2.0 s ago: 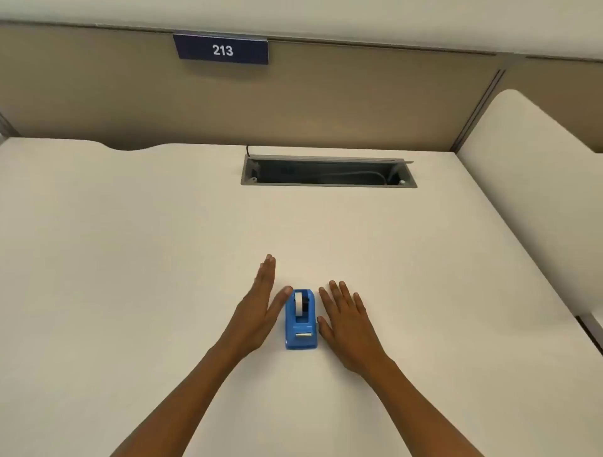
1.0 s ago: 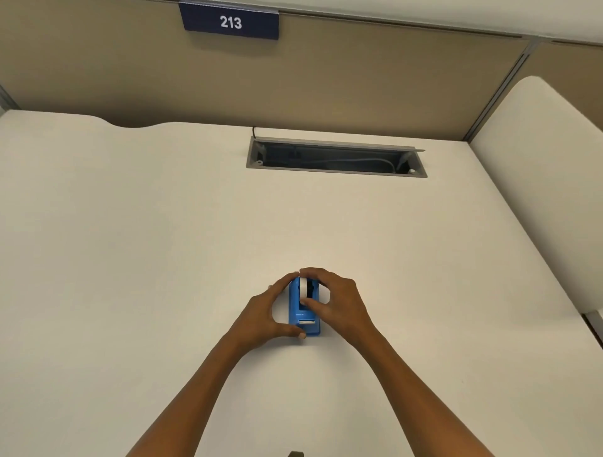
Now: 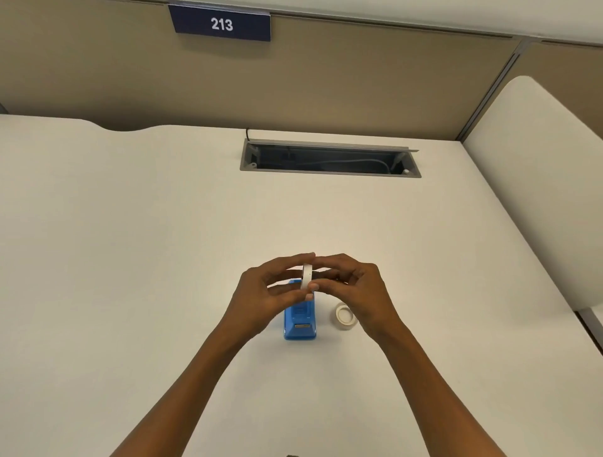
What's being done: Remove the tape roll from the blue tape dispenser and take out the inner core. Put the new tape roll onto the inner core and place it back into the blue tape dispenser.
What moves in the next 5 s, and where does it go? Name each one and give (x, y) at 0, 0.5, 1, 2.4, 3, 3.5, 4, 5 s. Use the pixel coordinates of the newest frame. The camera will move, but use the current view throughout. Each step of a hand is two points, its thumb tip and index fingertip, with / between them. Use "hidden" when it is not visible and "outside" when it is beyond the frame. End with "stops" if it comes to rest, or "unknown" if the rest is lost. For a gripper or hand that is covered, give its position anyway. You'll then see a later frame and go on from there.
small white tape roll: (307, 277) (304, 269) (289, 254) stops
black inner core: (313, 276) (300, 269) (315, 262) (313, 270) (312, 290) (308, 291) (312, 292) (322, 292)
clear tape roll: (344, 317) (344, 317) (344, 317) (344, 317) (344, 317) (346, 315) (345, 310) (331, 296)
left hand: (312, 296)/(314, 256) (311, 283)/(309, 253) (298, 264)/(290, 236) (297, 269)/(300, 251) (311, 300)/(312, 279) (308, 300)/(308, 278) (313, 301)/(312, 279) (322, 299)/(324, 280)
right hand: (311, 285)/(310, 262) (312, 274)/(311, 257) (318, 270)/(317, 250) (316, 276)/(316, 259) (318, 294)/(314, 276) (344, 307)/(352, 292) (330, 316)/(346, 292) (329, 316)/(330, 276)

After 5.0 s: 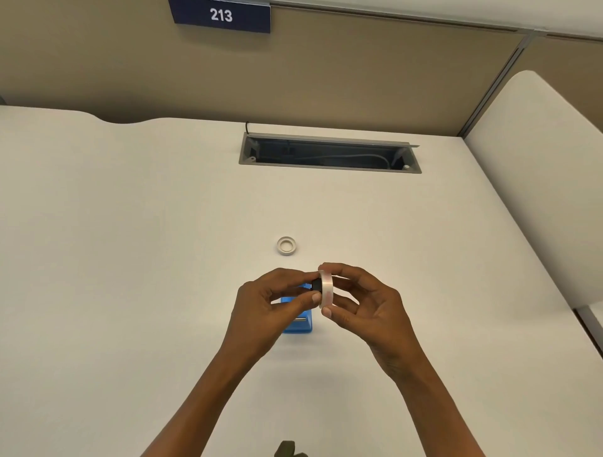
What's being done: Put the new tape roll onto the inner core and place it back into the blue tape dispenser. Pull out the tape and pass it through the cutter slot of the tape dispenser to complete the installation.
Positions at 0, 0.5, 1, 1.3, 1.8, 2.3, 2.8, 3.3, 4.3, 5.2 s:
black inner core: (317, 285) (313, 288) (315, 288) (309, 287) (303, 291) (296, 280) (296, 279) (296, 284) stops
clear tape roll: (326, 289) (321, 289) (317, 289) (310, 288) (308, 293) (298, 280) (298, 280) (298, 285) stops
left hand: (317, 292)/(319, 273) (308, 295)/(317, 276) (309, 295)/(311, 280) (300, 293)/(303, 274) (297, 299)/(296, 276) (289, 284)/(288, 261) (291, 284)/(287, 260) (291, 286)/(287, 265) (291, 292)/(294, 265) (296, 300)/(296, 262)
right hand: (323, 309)/(325, 269) (317, 309)/(327, 259) (315, 308)/(320, 268) (317, 296)/(317, 275) (315, 302)/(311, 280) (302, 288)/(302, 270) (299, 283)/(301, 268) (299, 287)/(301, 274) (310, 286)/(309, 269) (305, 302)/(292, 275)

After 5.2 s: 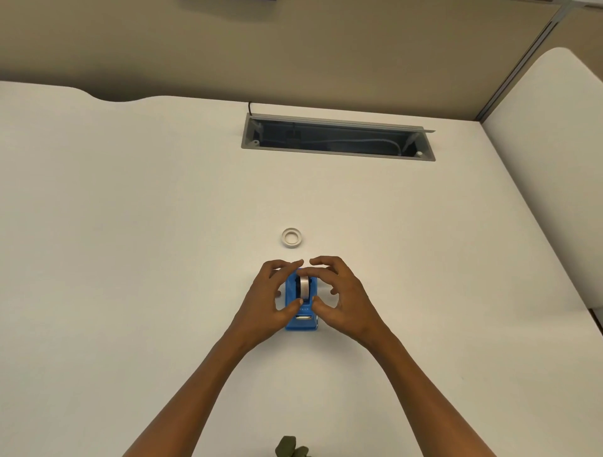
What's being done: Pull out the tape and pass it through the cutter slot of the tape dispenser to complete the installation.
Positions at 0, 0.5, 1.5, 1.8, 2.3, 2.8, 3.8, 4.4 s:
right hand: (311, 300)/(298, 272) (308, 296)/(302, 262) (306, 286)/(306, 269) (306, 276)/(307, 271) (311, 276)/(308, 268) (305, 279)/(307, 269) (305, 289)/(306, 269) (307, 266)/(304, 268)

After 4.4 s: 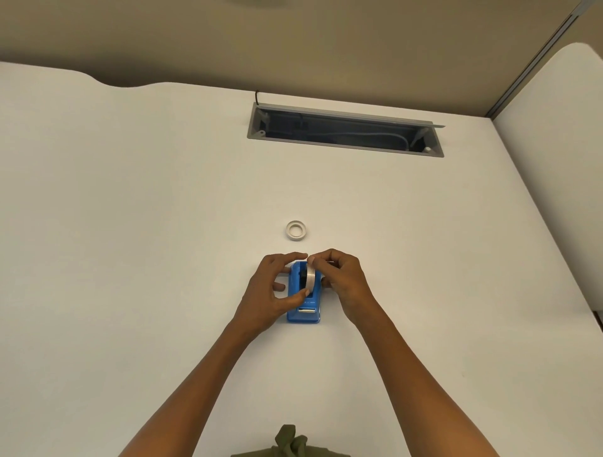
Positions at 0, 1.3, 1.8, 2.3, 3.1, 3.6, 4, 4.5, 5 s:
right hand: (311, 260)/(308, 261) (310, 261)/(310, 261) (307, 282)/(306, 265) (311, 263)/(308, 258) (307, 274)/(305, 261) (308, 270)/(306, 260) (312, 263)/(309, 259) (310, 283)/(306, 262) (312, 281)/(308, 264)

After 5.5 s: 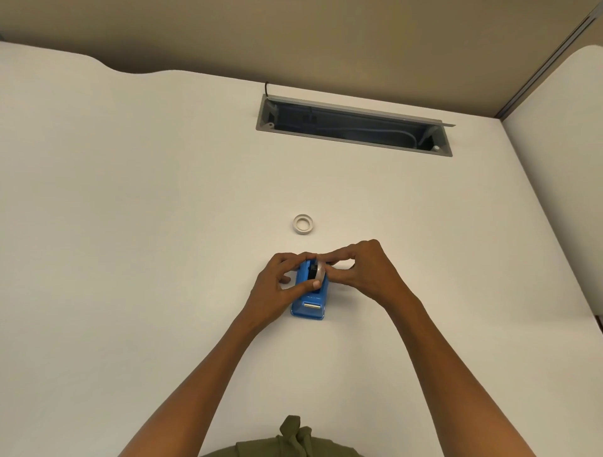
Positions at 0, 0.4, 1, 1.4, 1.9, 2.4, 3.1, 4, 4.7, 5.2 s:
right hand: (323, 268)/(318, 259) (317, 277)/(316, 258) (326, 271)/(320, 261) (321, 272)/(318, 259) (321, 271)/(319, 261) (321, 267)/(318, 261) (320, 269)/(319, 261) (321, 271)/(319, 263) (318, 279)/(318, 263) (323, 267)/(318, 260)

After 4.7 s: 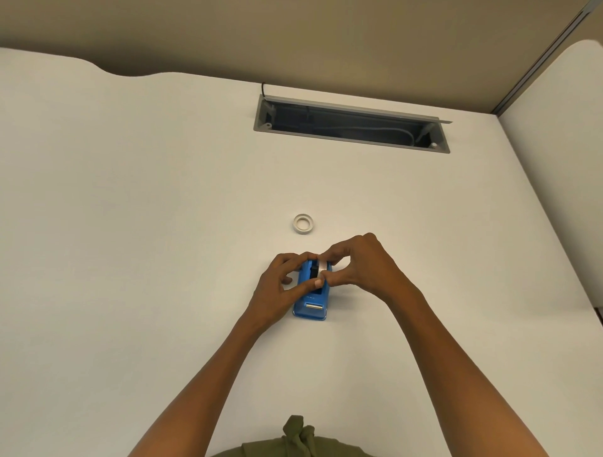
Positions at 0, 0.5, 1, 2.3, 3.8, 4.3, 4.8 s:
right hand: (320, 278)/(319, 262) (324, 266)/(319, 259) (324, 269)/(321, 262) (326, 269)/(321, 263) (323, 264)/(321, 261) (323, 266)/(321, 261) (326, 258)/(322, 258)

